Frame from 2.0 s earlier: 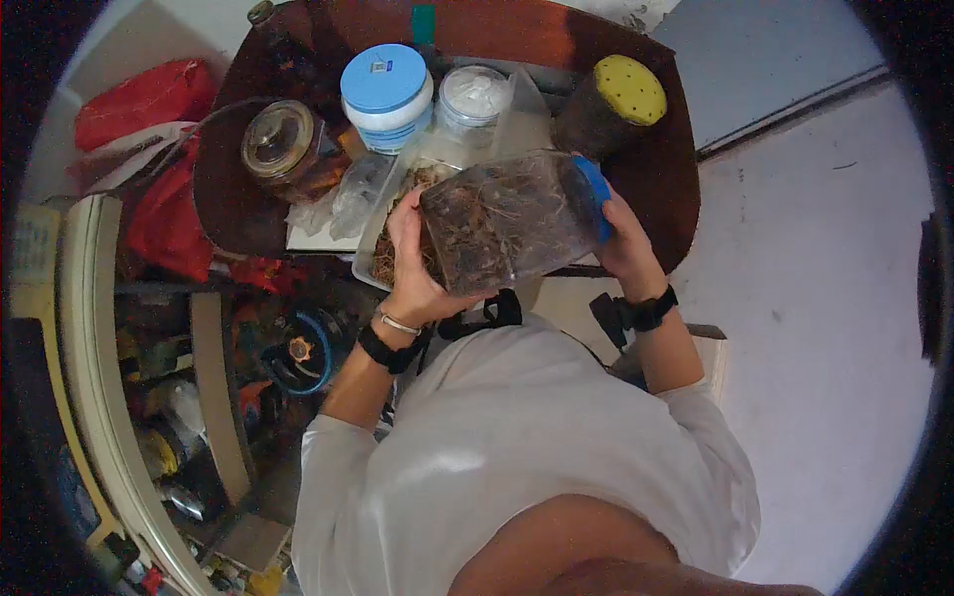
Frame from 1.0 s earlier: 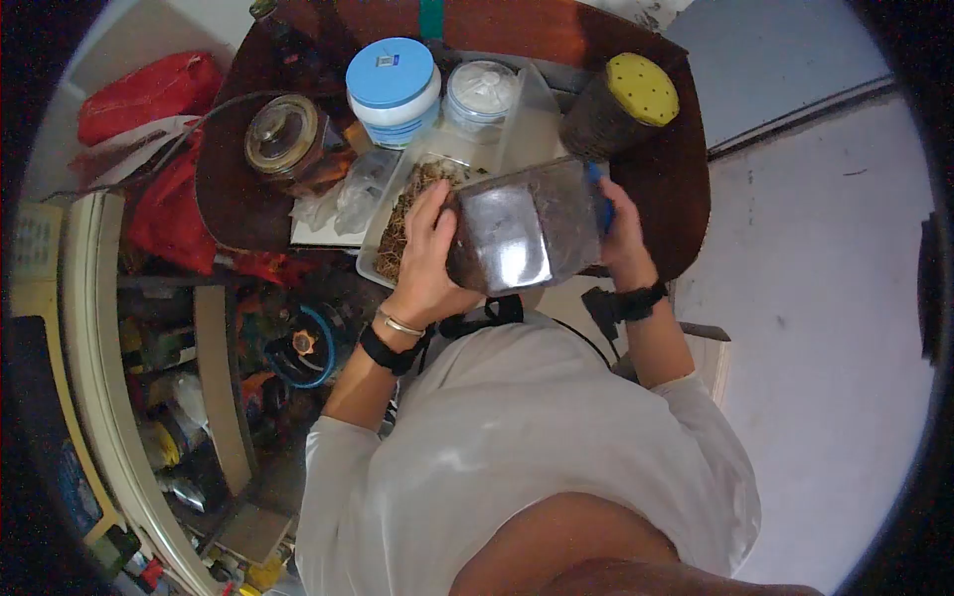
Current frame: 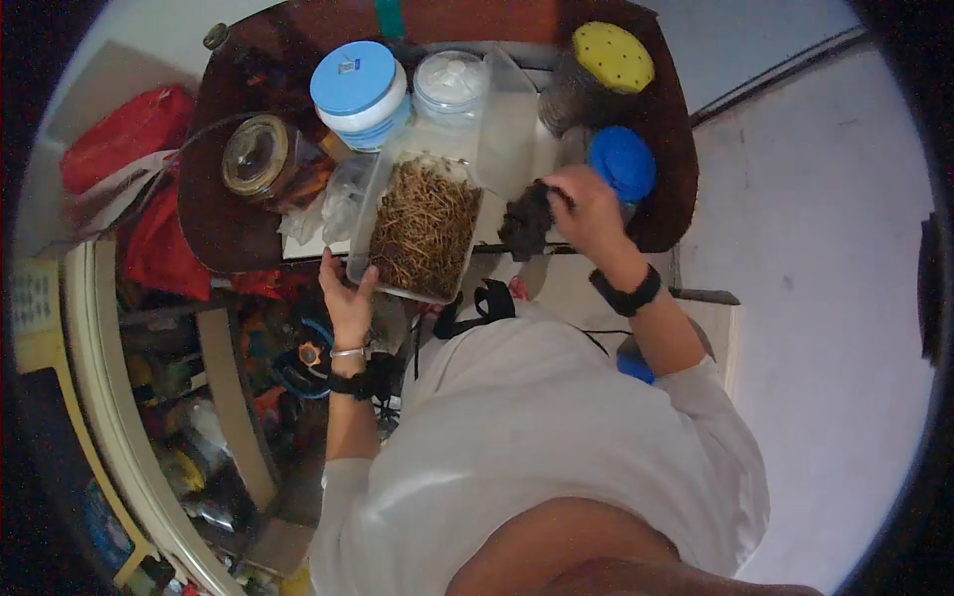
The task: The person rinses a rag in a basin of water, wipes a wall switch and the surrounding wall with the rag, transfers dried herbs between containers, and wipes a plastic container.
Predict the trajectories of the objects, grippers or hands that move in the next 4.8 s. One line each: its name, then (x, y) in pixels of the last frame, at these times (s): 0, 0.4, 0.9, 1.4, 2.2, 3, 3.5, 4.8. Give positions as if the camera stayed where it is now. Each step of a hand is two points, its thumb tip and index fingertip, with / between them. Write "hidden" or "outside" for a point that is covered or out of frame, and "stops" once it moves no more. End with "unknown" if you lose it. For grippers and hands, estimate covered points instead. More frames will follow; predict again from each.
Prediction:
rectangular plastic box of dried herbs: (423, 213) (422, 212) (400, 219) (385, 216) (405, 230) (399, 224) (401, 227) (407, 218)
translucent rectangular lid: (507, 124) (511, 132) (439, 213) (378, 253) (372, 267) (367, 251) (360, 258) (370, 246)
left hand: (373, 270)/(327, 249) (371, 274)/(340, 262) (367, 269)/(370, 259) (387, 267)/(371, 254) (389, 257)/(353, 254) (375, 251)/(347, 251) (370, 254)/(342, 253) (379, 249)/(355, 244)
right hand: (554, 206)/(547, 181) (494, 189)/(495, 177) (428, 272)/(420, 276) (435, 263)/(415, 264) (444, 173)/(448, 126) stops

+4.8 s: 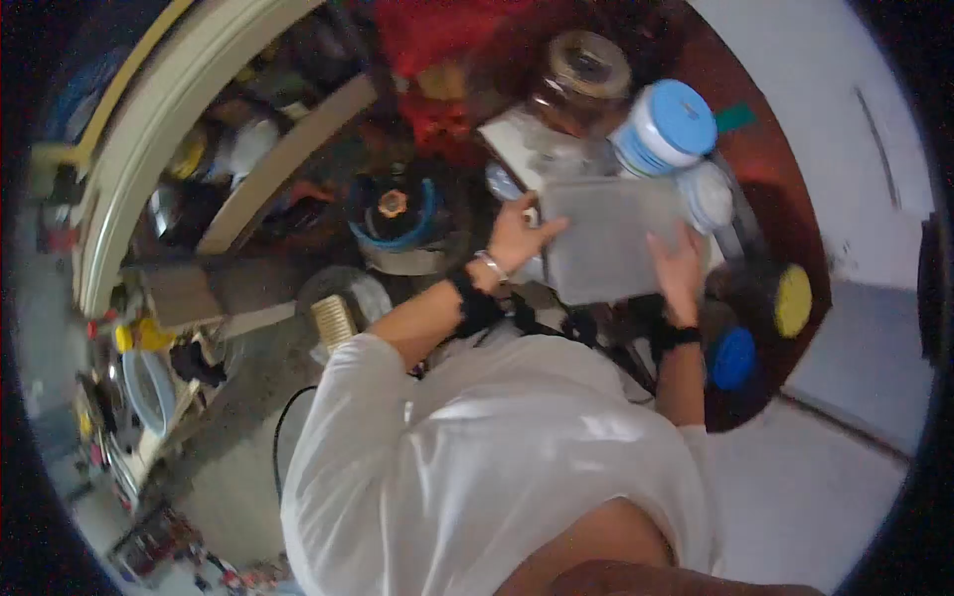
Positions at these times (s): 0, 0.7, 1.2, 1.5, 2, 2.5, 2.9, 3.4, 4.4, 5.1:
rectangular plastic box of dried herbs: (614, 238) (610, 235) (612, 236) (612, 236) (618, 237) (603, 233) (593, 227) (596, 224) (601, 227) (580, 225)
translucent rectangular lid: (616, 237) (612, 233) (613, 234) (613, 234) (620, 234) (605, 229) (593, 222) (595, 218) (602, 221) (578, 220)
gray-brown rag: (638, 317) (638, 317) (638, 317) (638, 317) (627, 309) (675, 266) (646, 203) (646, 242) (550, 259) (669, 278)
left hand: (557, 223)/(541, 197) (552, 211)/(541, 208) (549, 212)/(539, 209) (552, 213)/(539, 207) (569, 240)/(528, 208) (559, 252)/(551, 204) (554, 245)/(549, 205) (552, 235)/(545, 195) (548, 234)/(545, 202) (504, 225)/(503, 191)
right hand: (650, 239)/(682, 220) (649, 232)/(680, 217) (657, 234)/(682, 217) (671, 238)/(682, 218) (645, 305)/(673, 288) (685, 290)/(705, 265) (634, 216)/(650, 194) (652, 258)/(664, 240) (578, 295)/(577, 280) (695, 276)/(706, 273)

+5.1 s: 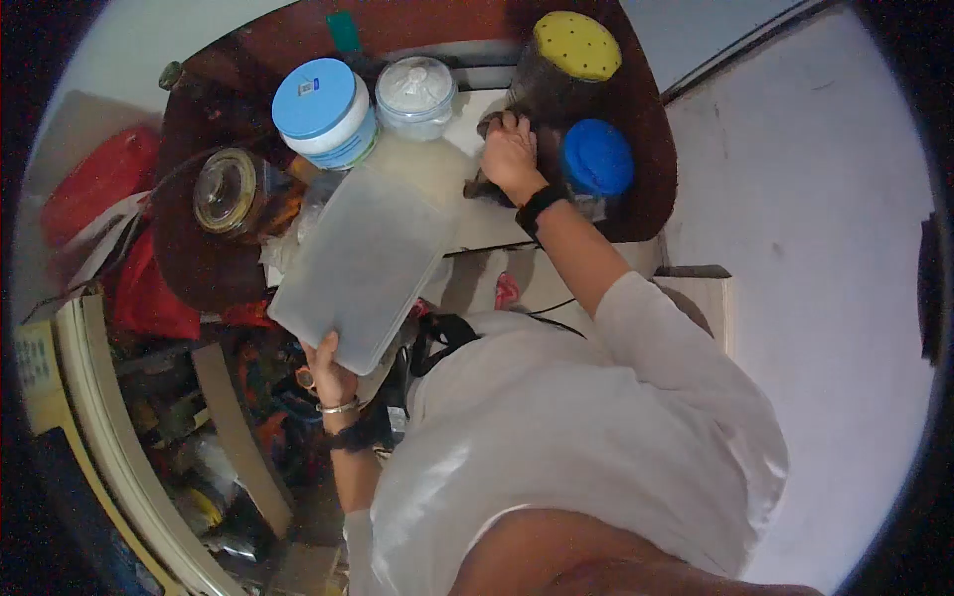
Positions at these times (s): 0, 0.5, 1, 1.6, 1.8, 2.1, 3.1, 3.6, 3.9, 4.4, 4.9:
rectangular plastic box of dried herbs: (373, 253) (331, 280) (339, 285) (412, 352) (397, 382) (381, 415) (388, 384) (345, 310) (360, 283) (458, 253) (455, 206)
translucent rectangular lid: (367, 253) (323, 282) (328, 287) (373, 362) (359, 392) (350, 434) (378, 394) (344, 317) (361, 289) (457, 250) (456, 201)
gray-brown rag: (495, 156) (435, 249) (481, 245) (367, 336) (417, 225) (349, 355) (471, 266) (419, 266) (436, 342) (492, 322) (544, 289)
left hand: (333, 336)/(314, 310) (293, 358)/(287, 331) (312, 352)/(271, 322) (414, 382)/(345, 374) (413, 402)/(330, 401) (406, 416)/(342, 402) (347, 424)/(270, 391) (370, 352)/(307, 343) (371, 335)/(325, 320) (407, 299)/(391, 276) (392, 233)/(386, 219)
right hand: (491, 144)/(496, 128) (401, 282)/(385, 264) (479, 248)/(468, 219) (418, 385)/(388, 402) (420, 296)/(399, 286) (391, 438)/(367, 446) (479, 241)/(457, 257) (421, 285)/(390, 290) (433, 317)/(407, 323) (491, 294)/(485, 300) (546, 264)/(532, 259)

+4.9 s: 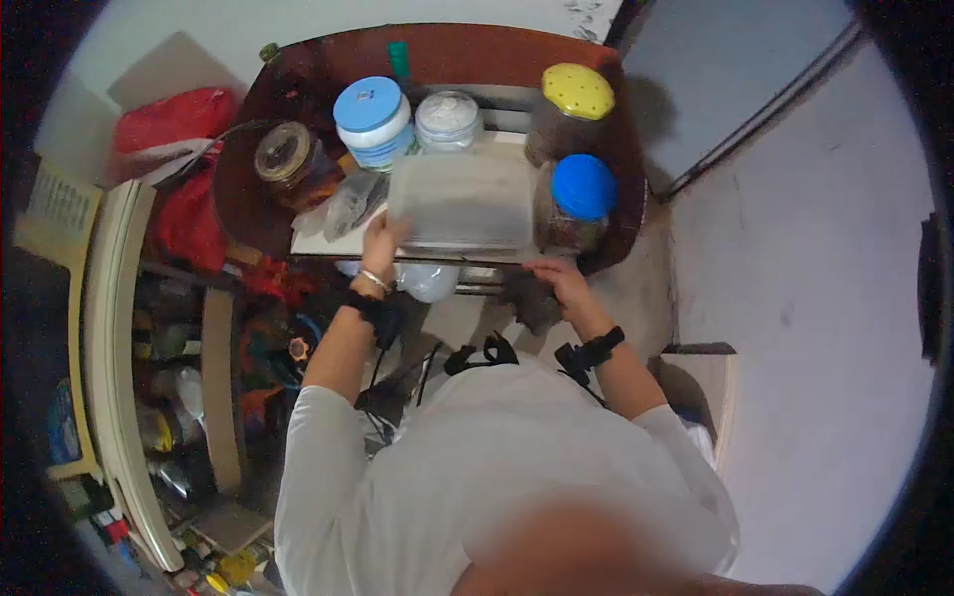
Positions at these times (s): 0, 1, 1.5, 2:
rectangular plastic box of dried herbs: (462, 206) (478, 216) stops
gray-brown rag: (531, 299) (461, 344) (438, 414) (386, 478)
left hand: (407, 221)/(407, 212) (356, 526)/(355, 521) (342, 557)/(348, 564) (297, 571)/(293, 576)
right hand: (533, 272)/(522, 266) (441, 327)/(434, 332) (417, 402)/(411, 406) (360, 471)/(358, 469)

